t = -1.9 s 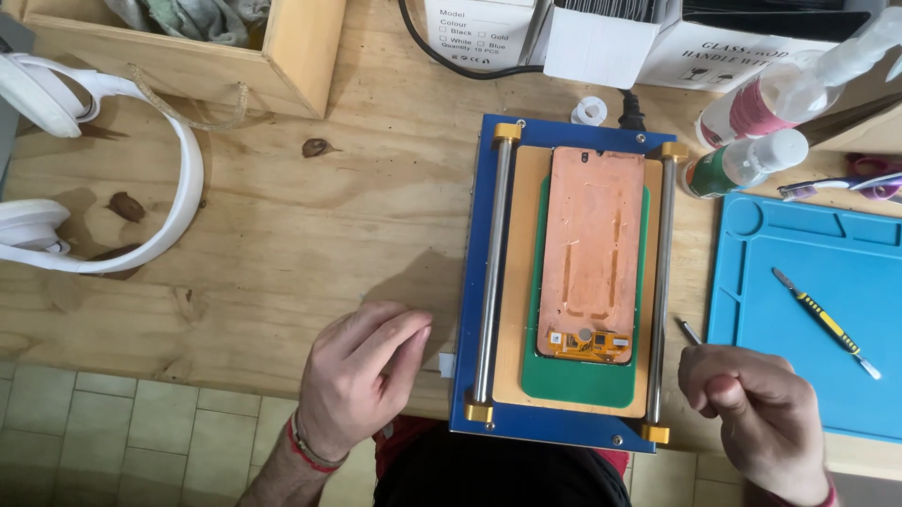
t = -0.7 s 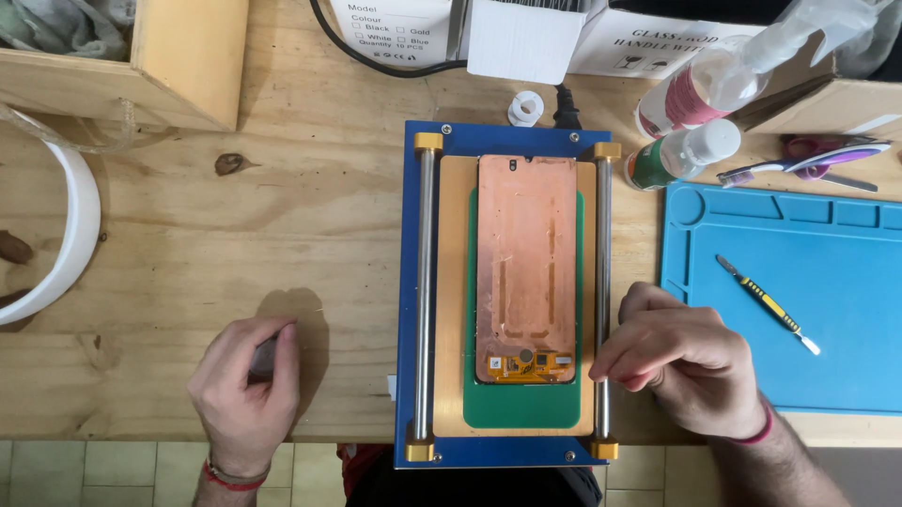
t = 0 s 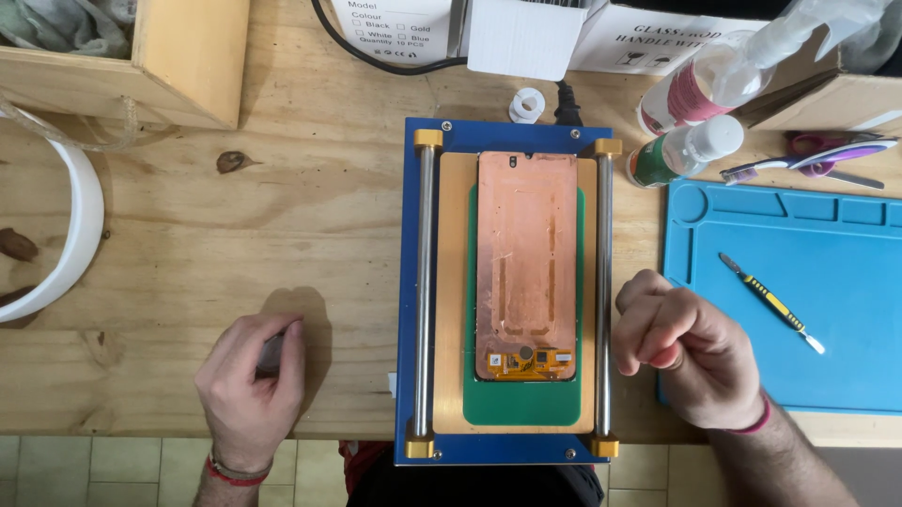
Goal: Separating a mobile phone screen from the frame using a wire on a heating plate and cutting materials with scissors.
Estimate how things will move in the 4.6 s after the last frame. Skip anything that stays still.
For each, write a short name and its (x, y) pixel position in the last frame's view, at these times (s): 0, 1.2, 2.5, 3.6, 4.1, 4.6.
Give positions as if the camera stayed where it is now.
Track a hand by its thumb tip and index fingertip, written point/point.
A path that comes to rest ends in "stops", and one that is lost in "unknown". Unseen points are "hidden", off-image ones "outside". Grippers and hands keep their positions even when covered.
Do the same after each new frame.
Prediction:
round clear and white wire spool: (271, 353) (275, 353) (271, 354) (271, 353) (309, 346) (309, 346)
left hand: (291, 322)/(298, 324) (296, 322)/(299, 322) (293, 323)/(298, 325) (293, 319)/(297, 317) (444, 478)/(394, 362) (367, 503)/(369, 376)
right hand: (659, 352)/(654, 364) (656, 344)/(653, 367) (625, 358)/(657, 385) (624, 353)/(620, 402) (639, 340)/(640, 409) (634, 346)/(645, 402)

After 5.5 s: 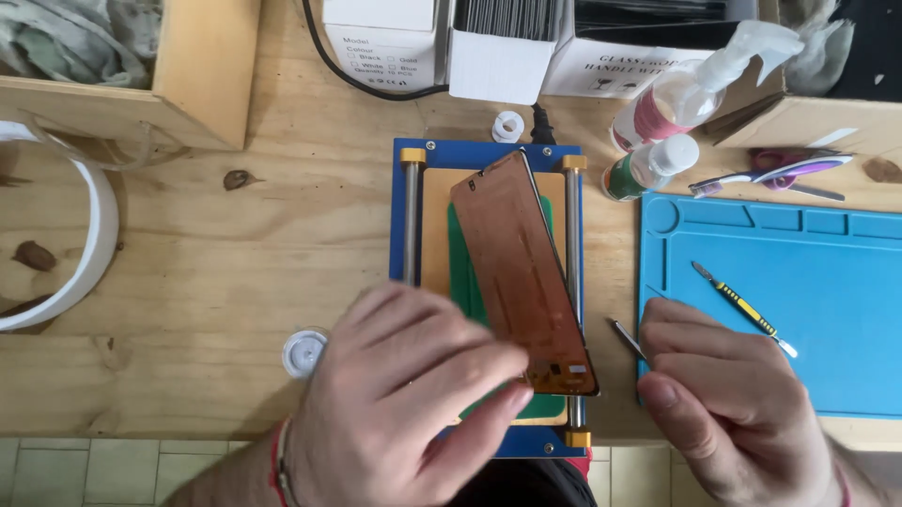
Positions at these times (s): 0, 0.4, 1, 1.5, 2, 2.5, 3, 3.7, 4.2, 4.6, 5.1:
copper-backed phone screen: (521, 270) (518, 281) (501, 305) (524, 325) (523, 324) (499, 309) (491, 315) (486, 315) (486, 302) (483, 292) (488, 289)
left hand: (523, 378)/(518, 368) (552, 440)/(508, 384) (530, 418)/(538, 404) (562, 431)/(567, 415) (589, 431)/(571, 443) (561, 426)/(556, 415) (566, 384)/(556, 418) (569, 391)/(550, 421) (576, 403)/(552, 417) (580, 412)/(568, 373) (583, 413)/(561, 389)
right hand: (651, 384)/(707, 423) (651, 393)/(710, 436) (612, 419)/(658, 450) (607, 473)/outside (633, 450)/(679, 491) (588, 417)/(662, 462) (580, 397)/(656, 464) (600, 424)/(681, 471) (688, 488)/outside (685, 480)/(640, 471) (701, 409)/(676, 437)

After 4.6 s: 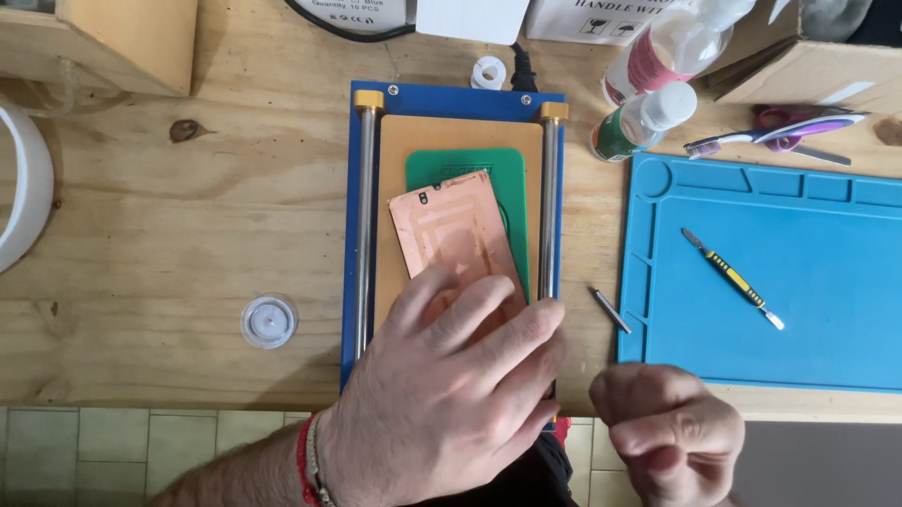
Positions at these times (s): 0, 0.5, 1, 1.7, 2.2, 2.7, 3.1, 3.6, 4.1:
copper-backed phone screen: (457, 253) (460, 253) (467, 275) (476, 271) (478, 271) (469, 284) (459, 284) (456, 281) (451, 281)
left hand: (555, 384)/(544, 343) (557, 385)/(535, 360) (528, 328)/(518, 334) (562, 356)/(534, 366) (580, 354)/(551, 358) (562, 337)/(534, 392) (559, 334)/(534, 387) (555, 330)/(539, 379) (559, 329)/(540, 373)
right hand: (664, 457)/(616, 446) (686, 384)/(657, 411) (624, 384)/(612, 386) (620, 413)/(583, 387) (591, 365)/(611, 404) (587, 357)/(640, 401) (602, 343)/(646, 393) (632, 327)/(674, 380) (676, 313)/(707, 363)

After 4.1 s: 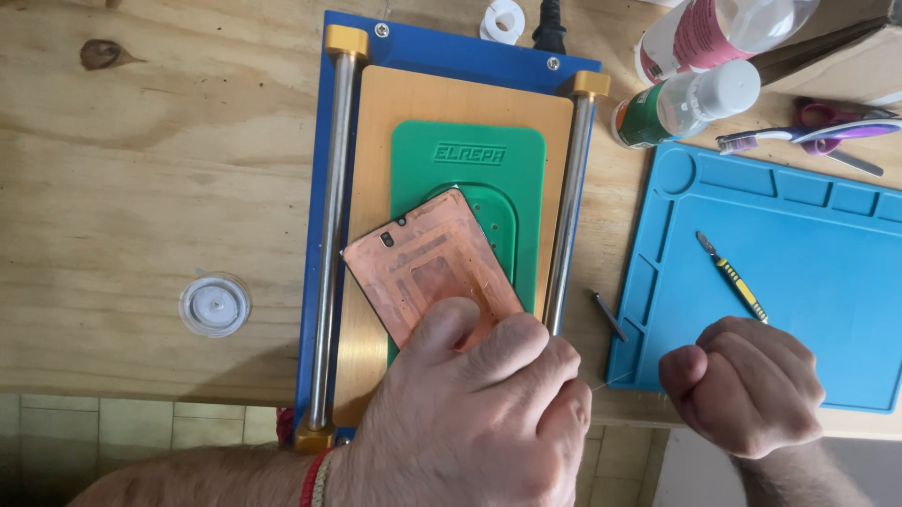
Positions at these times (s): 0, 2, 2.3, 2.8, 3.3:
copper-backed phone screen: (435, 276) (457, 332) (464, 335) (582, 303) (749, 300)
left hand: (568, 371)/(538, 417) (172, 324)/(152, 311) (183, 299)/(163, 292) (174, 290)/(158, 285) (176, 271)/(157, 252)

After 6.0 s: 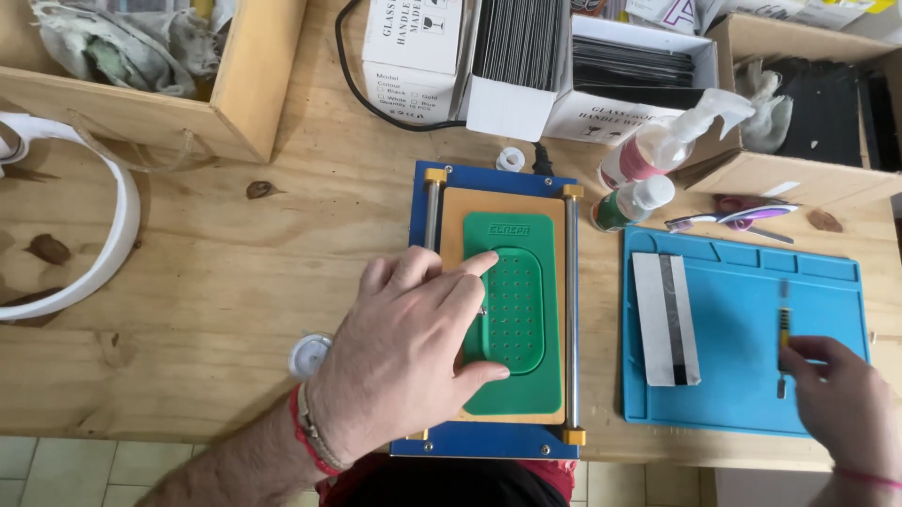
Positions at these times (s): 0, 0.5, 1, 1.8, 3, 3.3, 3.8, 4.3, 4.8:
yellow and black pry tool: (784, 338) (817, 454) (738, 470) outside (255, 135) (274, 165) (287, 164) (275, 145) (296, 134)
small metal rod wire handle: (482, 311) (550, 404) (540, 422) (316, 185) (324, 193) (327, 200) (333, 212) (339, 222) (348, 191)
left hand: (497, 389)/(468, 306) (541, 397)/(546, 404) (523, 434)/(524, 441) (247, 178)/(289, 198) (265, 185)/(281, 184) (290, 186)/(317, 215) (299, 191)/(313, 202) (281, 194)/(301, 219) (291, 189)/(298, 191)
right hand: (795, 350)/(790, 346) (844, 463)/(802, 441) (650, 463)/(708, 435) (264, 49)/(279, 45) (291, 168)/(323, 179) (320, 178)/(339, 168) (327, 180)/(325, 185) (303, 185)/(317, 186) (319, 173)/(328, 165)

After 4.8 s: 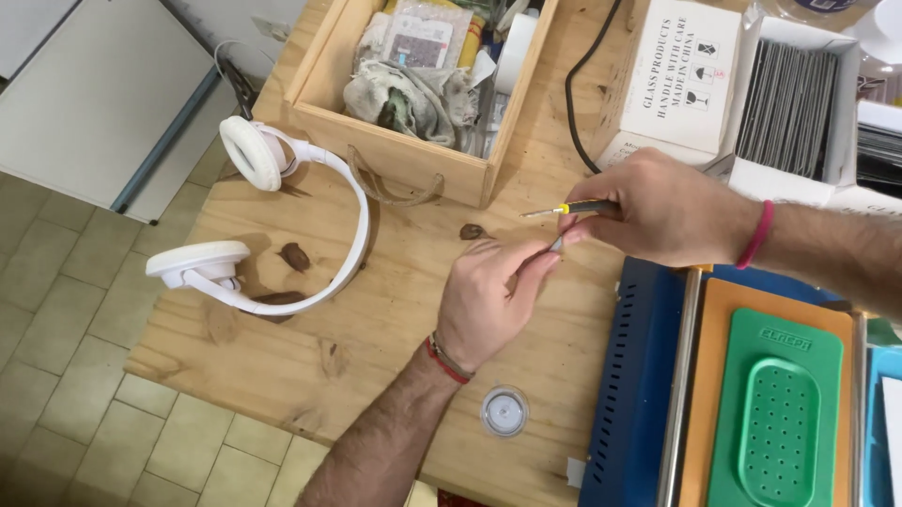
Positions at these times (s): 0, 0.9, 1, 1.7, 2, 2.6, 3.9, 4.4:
yellow and black pry tool: (586, 207) (573, 217) (592, 170) (557, 207) (571, 184) (548, 235) stops
small metal rod wire handle: (554, 246) (446, 231) (467, 233) (505, 247) (523, 253) hidden hidden (480, 255)
left hand: (552, 253)/(556, 256) (519, 230)/(466, 250) (523, 233)/(477, 254) (520, 241)/(532, 240) (529, 254)/(542, 246) (549, 289)/(519, 292) (538, 286)/(507, 281) (500, 255)/(483, 267)
right hand: (566, 237)/(569, 228) (552, 234)/(563, 233) (562, 201)/(566, 211) (562, 244)/(561, 242) (573, 199)/(568, 204) (604, 212)/(570, 230) outside/(623, 256) outside

